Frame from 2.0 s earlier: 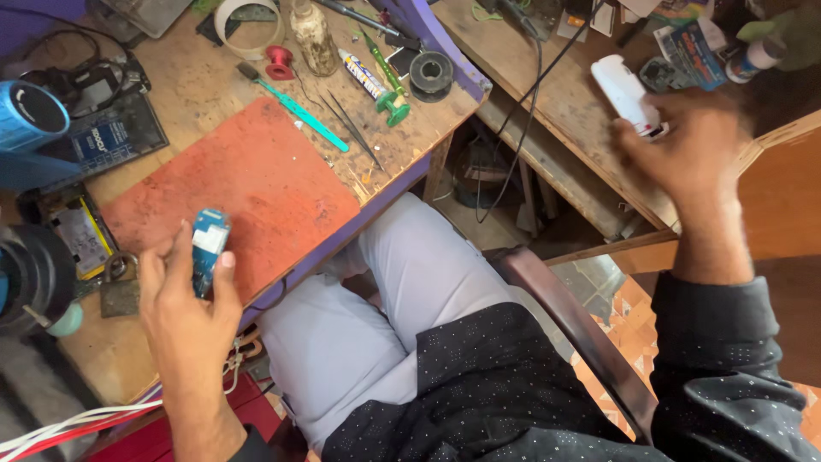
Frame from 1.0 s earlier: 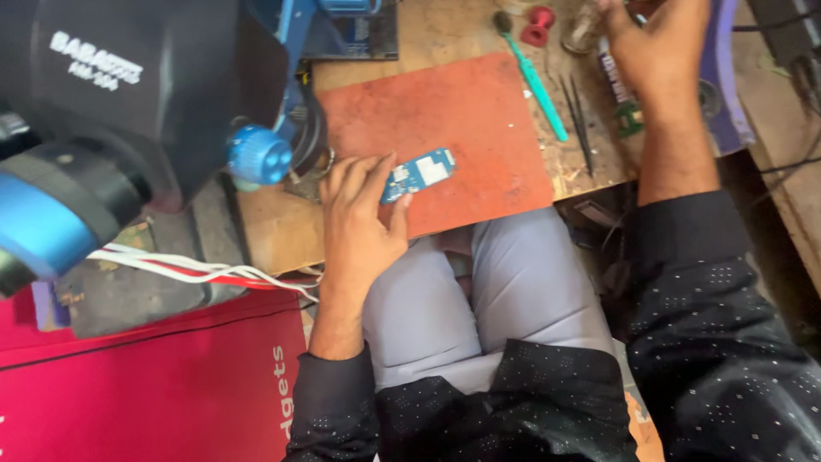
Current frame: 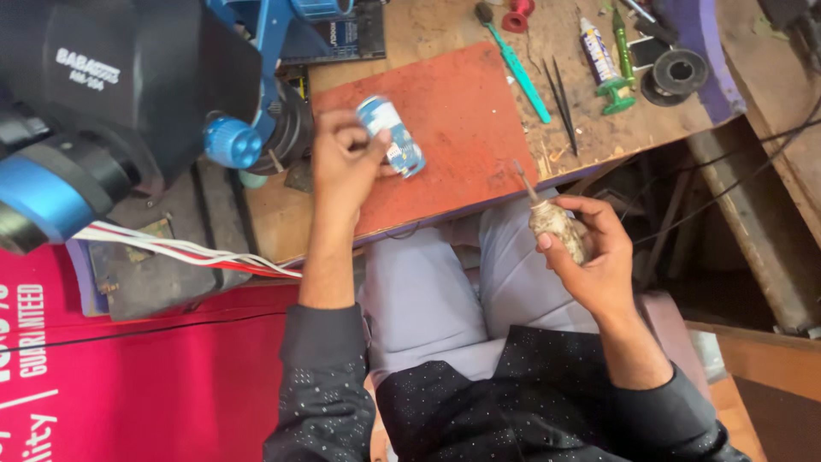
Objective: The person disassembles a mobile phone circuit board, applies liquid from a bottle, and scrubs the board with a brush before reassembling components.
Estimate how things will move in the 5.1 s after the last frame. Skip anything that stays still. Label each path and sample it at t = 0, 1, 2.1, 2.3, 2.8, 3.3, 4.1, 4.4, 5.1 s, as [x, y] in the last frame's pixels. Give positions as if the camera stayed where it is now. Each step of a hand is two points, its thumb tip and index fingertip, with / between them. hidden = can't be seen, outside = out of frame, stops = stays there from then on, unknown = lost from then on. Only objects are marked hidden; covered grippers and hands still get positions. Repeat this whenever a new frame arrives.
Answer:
blue phone circuit board: [390, 136] [398, 173] [455, 299] [457, 307] [497, 341] [494, 384] [506, 425] stops
grimy plastic nozzle bottle: [557, 230] [569, 185] [582, 23] [589, 35] stops
left hand: [385, 133]/[358, 118] [380, 172]/[396, 154] [474, 301]/[402, 289] [475, 316]/[418, 290] [505, 369]/[487, 346] [494, 404]/[492, 382] [488, 436]/[495, 420] stops
right hand: [542, 237]/[561, 203] [548, 203]/[587, 157] [559, 56]/[622, 10] [577, 178]/[599, 156] [525, 324]/[552, 321] [552, 404]/[559, 392] outside/[565, 444] outside/[566, 444] outside/[562, 448]

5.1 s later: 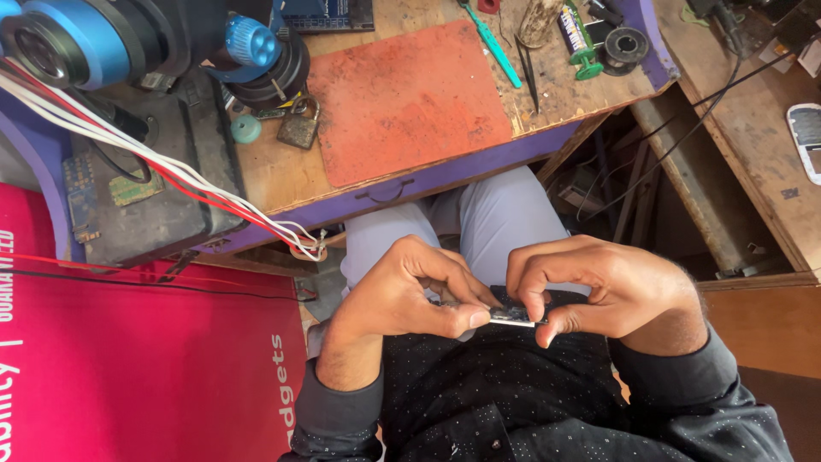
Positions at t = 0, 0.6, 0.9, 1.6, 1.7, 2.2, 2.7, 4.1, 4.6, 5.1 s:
blue phone circuit board: [490, 311] [486, 302] [487, 301] [465, 266] [468, 271] [473, 272] [478, 271] [507, 299] stops
left hand: [473, 321]/[477, 312] [469, 313]/[474, 307] [468, 311]/[473, 305] [470, 295]/[454, 279] [472, 299]/[455, 280] [481, 294]/[466, 277] [486, 291]/[466, 279] [500, 308]/[481, 300] stops
right hand: [545, 347]/[544, 318] [541, 338]/[542, 312] [541, 336]/[542, 308] [530, 290]/[541, 264] [526, 284]/[540, 261] [526, 270]/[536, 258] [544, 274]/[529, 250] [541, 274]/[544, 263] [536, 271]/[540, 260] [544, 268]/[559, 269]

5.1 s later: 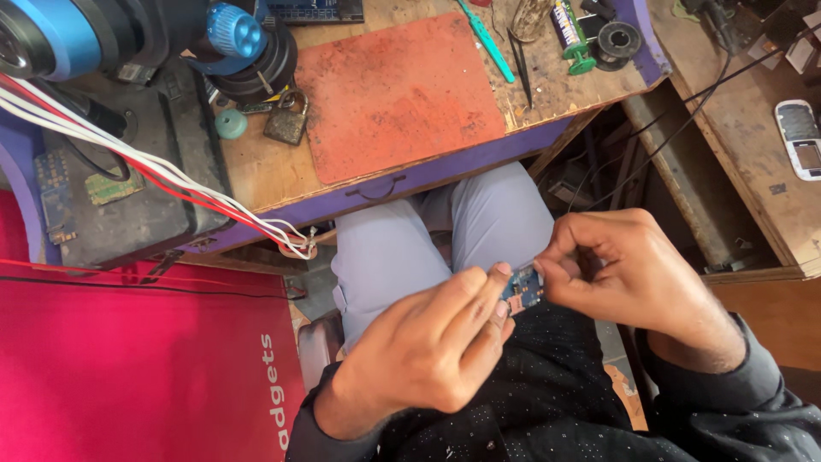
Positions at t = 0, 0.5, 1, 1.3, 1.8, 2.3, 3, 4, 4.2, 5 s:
blue phone circuit board: [511, 295] [517, 269] [528, 249] [533, 247] [537, 255] [517, 252] [521, 284] [517, 294] stops
left hand: [503, 309]/[487, 297] [499, 290]/[484, 279] [504, 265]/[514, 246] [512, 270]/[526, 258] [519, 268]/[517, 260] [547, 253]/[490, 216] [521, 286]/[510, 272] [526, 297]/[514, 293] [530, 298]/[518, 291] [528, 305]/[519, 294]
right hand: [544, 268]/[560, 269] [562, 266]/[548, 267] [555, 240]/[553, 254] [557, 239]/[556, 252] [566, 241]/[561, 255] [559, 234]/[558, 232] [539, 263]/[545, 254] [538, 288]/[548, 277] [540, 285]/[549, 277] [541, 293]/[549, 282]

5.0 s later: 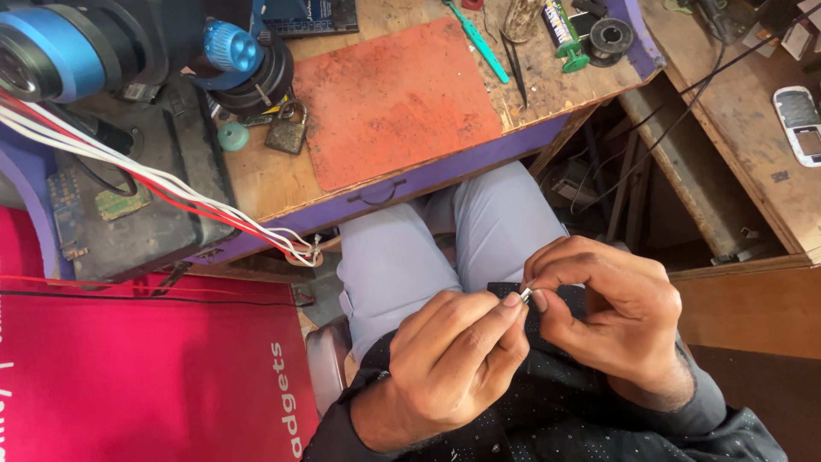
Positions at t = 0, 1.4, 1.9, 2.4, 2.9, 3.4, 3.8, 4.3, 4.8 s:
blue phone circuit board: [512, 294] [497, 279] [505, 253] [529, 275] [534, 279] [538, 288] [524, 270] [532, 275] [537, 283]
left hand: [521, 304]/[510, 294] [483, 275]/[473, 256] [512, 293]/[483, 226] [507, 298]/[535, 245] [504, 306]/[523, 254] [496, 312]/[530, 259] [495, 278]/[545, 296] [509, 287]/[553, 269] [528, 305]/[552, 263]
right hand: [534, 292]/[541, 281] [517, 287]/[542, 276] [529, 253]/[546, 227] [550, 270]/[558, 255] [548, 289]/[557, 274] [553, 295]/[563, 282] [532, 289]/[565, 245] [520, 293]/[561, 248] [522, 312]/[569, 267]

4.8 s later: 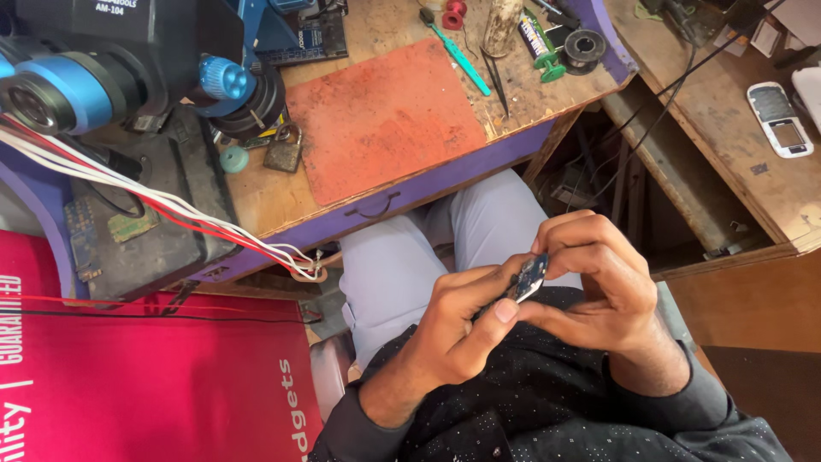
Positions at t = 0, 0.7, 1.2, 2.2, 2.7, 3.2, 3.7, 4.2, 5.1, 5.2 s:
blue phone circuit board: [521, 282] [524, 281] [501, 261] [497, 286] [504, 297] [502, 274] [496, 283] [497, 251] [380, 133] [378, 128]
left hand: [512, 304]/[535, 262] [516, 297]/[524, 301] [508, 268]/[471, 235] [499, 287]/[486, 285] [508, 310]/[496, 302] [492, 306]/[505, 293] [463, 296]/[462, 279] [431, 271]/[431, 211] [370, 138]/[362, 121] [380, 142]/[361, 119]
right hand: [509, 311]/[549, 265] [508, 304]/[546, 266] [538, 256]/[538, 244] [510, 273]/[519, 265] [518, 290]/[533, 281] [532, 291]/[531, 269] [507, 322]/[510, 263] [508, 265]/[519, 245] [503, 68]/[538, 21] [488, 45]/outside

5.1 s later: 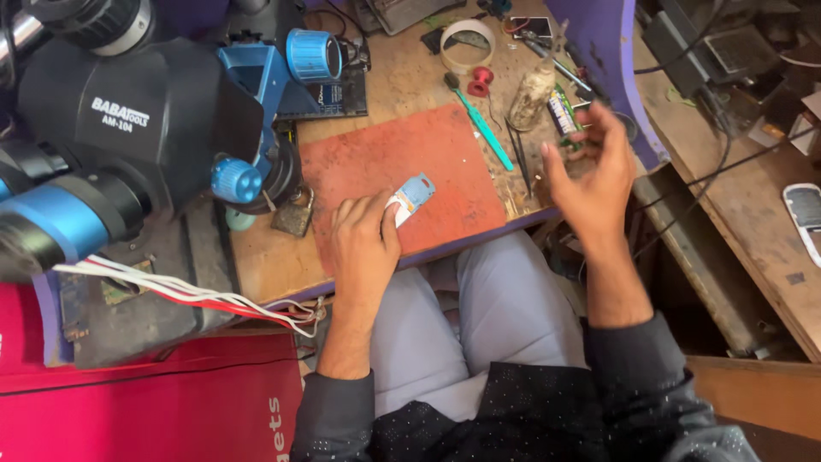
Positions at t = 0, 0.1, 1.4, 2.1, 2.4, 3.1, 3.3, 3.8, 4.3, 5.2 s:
grimy plastic nozzle bottle: [531, 98] [531, 98] [473, 213] [464, 215] [471, 224] [552, 123] [538, 66] [510, 70] stops
teal toothbrush: [481, 123] [481, 123] [481, 123] [481, 123] [481, 123] [481, 123] [481, 123] [482, 105] [447, 218] [449, 220]
left hand: [394, 205]/[388, 186] [405, 212]/[387, 185] [400, 214]/[383, 189] [400, 214]/[383, 189] [401, 214]/[383, 189] [401, 213]/[384, 189] [402, 215]/[384, 191] [405, 214]/[391, 198] stops
right hand: [545, 146]/[593, 107] [531, 114]/[586, 58] [456, 226]/[476, 195] [452, 228]/[471, 198] [459, 237]/[479, 206] [553, 136]/[580, 114] [541, 74]/[564, 41] [482, 117]/[490, 107] [463, 242]/[431, 206] [454, 234]/[429, 205]

